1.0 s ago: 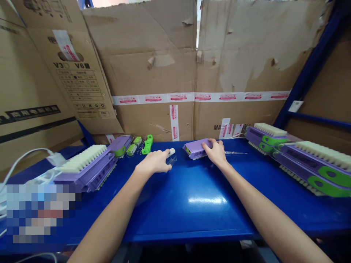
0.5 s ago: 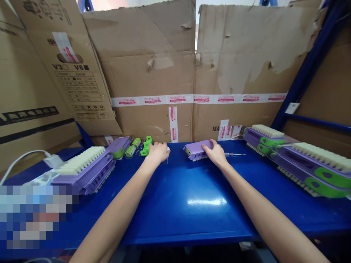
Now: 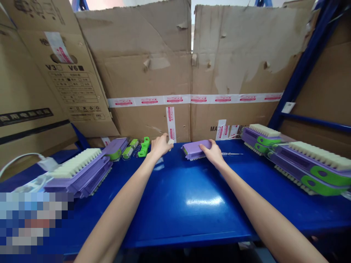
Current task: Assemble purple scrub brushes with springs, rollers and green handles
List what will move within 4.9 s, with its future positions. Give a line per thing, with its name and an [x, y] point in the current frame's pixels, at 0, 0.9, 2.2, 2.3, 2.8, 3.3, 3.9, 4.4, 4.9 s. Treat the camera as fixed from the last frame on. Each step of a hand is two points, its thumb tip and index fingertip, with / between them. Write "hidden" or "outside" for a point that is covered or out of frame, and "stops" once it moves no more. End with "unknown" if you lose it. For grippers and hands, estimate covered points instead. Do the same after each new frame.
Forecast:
purple scrub brush: [197, 149] [194, 150] [195, 151] [194, 150] [194, 151] [194, 150] [192, 144] [192, 145] [198, 142]
small white roller head: [171, 142] [177, 150] [177, 151] [176, 151] [176, 152] [177, 152] [173, 145] [173, 145] [181, 140]
left hand: [171, 145]/[169, 138] [176, 151]/[175, 145] [179, 154]/[178, 146] [180, 153]/[178, 144] [180, 154]/[180, 146] [182, 153]/[180, 145] [170, 138]/[178, 143] [170, 137]/[178, 141] [157, 129]/[169, 140]
right hand: [201, 144]/[209, 139] [197, 150]/[202, 142] [198, 149]/[203, 141] [198, 149]/[204, 141] [198, 149]/[203, 141] [198, 148]/[203, 140] [196, 145]/[203, 135] [197, 145]/[203, 135] [201, 142]/[210, 135]

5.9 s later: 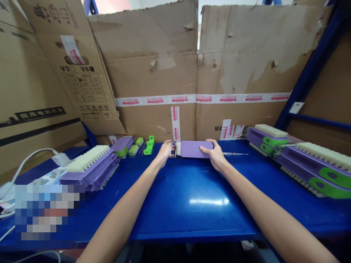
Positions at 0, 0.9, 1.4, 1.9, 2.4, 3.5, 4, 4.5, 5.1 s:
purple scrub brush: [196, 149] [197, 149] [198, 148] [199, 150] [191, 150] [126, 131] [116, 133] [123, 138] [126, 138]
clear plastic cap: [173, 150] [177, 149] [179, 148] [181, 149] hidden hidden hidden hidden hidden
left hand: [173, 142]/[173, 140] [181, 148]/[174, 141] [184, 149]/[179, 141] [184, 153]/[180, 140] [178, 146]/[176, 142] [138, 128]/[120, 122] [129, 128]/[106, 123] [134, 134]/[113, 127] [137, 130]/[118, 124]
right hand: [200, 147]/[206, 140] [201, 146]/[207, 140] [202, 147]/[206, 139] [209, 140]/[205, 140] [191, 154]/[193, 141] [198, 148]/[196, 142] stops

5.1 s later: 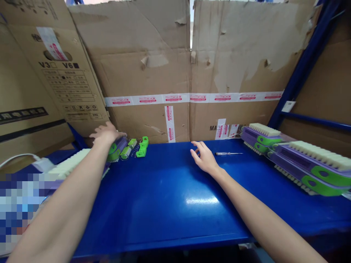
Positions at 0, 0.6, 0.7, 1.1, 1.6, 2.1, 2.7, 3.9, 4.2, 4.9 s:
purple scrub brush: [116, 141] [108, 142] stops
purple scrub brush: [70, 167] [70, 167] [70, 167] [70, 167] [79, 170] [162, 158] [186, 159] [185, 163] [184, 164] [180, 156]
green U-shaped handle: [141, 151] [141, 151] [141, 151] [141, 151] [141, 151] [141, 151] hidden [202, 152] [202, 152] [196, 160]
left hand: [128, 132]/[108, 125] [156, 149]/[152, 144] [152, 150]/[148, 145] [146, 152]/[142, 147] [102, 166]/[95, 152] [168, 164]/[171, 145] [152, 152]/[154, 146] [190, 158]/[184, 157] [192, 178]/[191, 154] [189, 168]/[186, 143]
right hand: [192, 150]/[190, 144] [191, 154]/[189, 147] [191, 155]/[188, 147] [191, 155]/[188, 148] [191, 155]/[188, 147] [191, 152]/[190, 144] [198, 142]/[198, 139] [209, 142]/[210, 140] [206, 143]/[207, 144] [194, 147]/[192, 144]

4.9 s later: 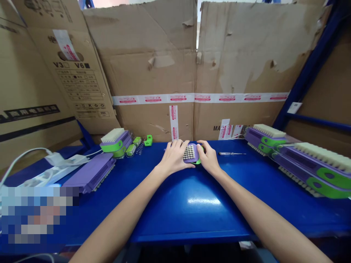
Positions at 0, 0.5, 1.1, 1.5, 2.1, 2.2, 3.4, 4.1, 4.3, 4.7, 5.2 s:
purple scrub brush: [184, 154] [180, 153] [183, 156] [185, 157] [182, 154] [182, 154] [193, 152] [194, 152] [193, 152] [193, 152] [200, 148]
green U-shaped handle: [199, 159] [196, 159] [198, 164] [199, 165] hidden hidden [203, 158] [203, 159] [203, 159] [206, 157] [209, 156]
flat green slotted plate: [131, 148] [131, 148] [131, 148] [131, 148] [131, 148] [131, 148] hidden hidden hidden [160, 146] [173, 156]
white roller in clear cap: [131, 152] [131, 152] [131, 152] [131, 152] [131, 152] [131, 152] hidden hidden hidden [161, 149] [160, 147]
left hand: [193, 166]/[190, 142] [188, 162]/[190, 144] [191, 166]/[195, 150] [193, 168]/[196, 151] [189, 163]/[193, 148] [190, 164]/[193, 148] [134, 149]/[132, 146] [157, 147]/[157, 145] [157, 148]/[158, 147] [160, 149]/[159, 147] [156, 145]/[157, 145]
right hand: [198, 145]/[196, 143] [196, 147]/[192, 141] [199, 146]/[194, 140] [200, 144]/[193, 143] [193, 145]/[190, 145] [193, 145]/[190, 145] [206, 145]/[207, 145] [208, 144]/[210, 144] [205, 142]/[207, 139] [196, 150]/[198, 142] [198, 147]/[197, 146]

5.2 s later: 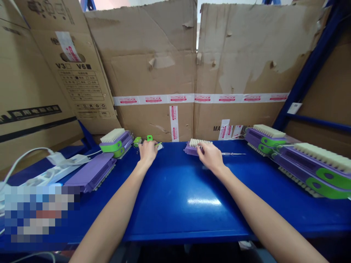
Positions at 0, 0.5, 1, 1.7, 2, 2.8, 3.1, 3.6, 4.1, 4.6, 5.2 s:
flat green slotted plate: [173, 156] [188, 167] [192, 170] stops
tangled metal springs: [138, 151] [138, 151] [138, 143] [139, 133] [141, 133] [139, 134] [139, 133] [140, 132] [137, 131] [137, 135] [146, 134]
left hand: [156, 145]/[157, 145] [186, 154]/[185, 158] [143, 140]/[141, 144] [140, 137]/[136, 139] [140, 137]/[136, 140] [135, 132]/[133, 133] [139, 134]/[137, 133] [140, 135]/[139, 137] [134, 132]/[133, 134] [137, 139]/[129, 135] [148, 137]/[137, 134]
right hand: [198, 147]/[197, 147] [187, 160]/[187, 151] [190, 159]/[189, 155] stops

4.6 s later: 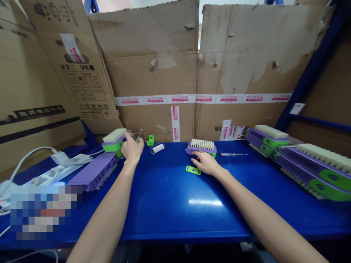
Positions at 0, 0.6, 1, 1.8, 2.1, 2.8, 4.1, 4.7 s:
tangled metal springs: [139, 135] [147, 134] [159, 129] [151, 128] [171, 149] [177, 147] [179, 145] [179, 145]
left hand: [139, 138]/[131, 135] [150, 137]/[139, 134] [153, 134]/[151, 127] [141, 123]/[137, 121] [172, 136]/[167, 134] [180, 148]/[177, 146] [178, 142]/[178, 150] [177, 142]/[177, 150]
right hand: [192, 159]/[191, 155] [192, 159]/[191, 155] [193, 158]/[191, 154] [193, 158]/[191, 154] [191, 147]/[190, 140] [195, 149]/[193, 144] [197, 148]/[194, 144] [198, 148]/[194, 144]

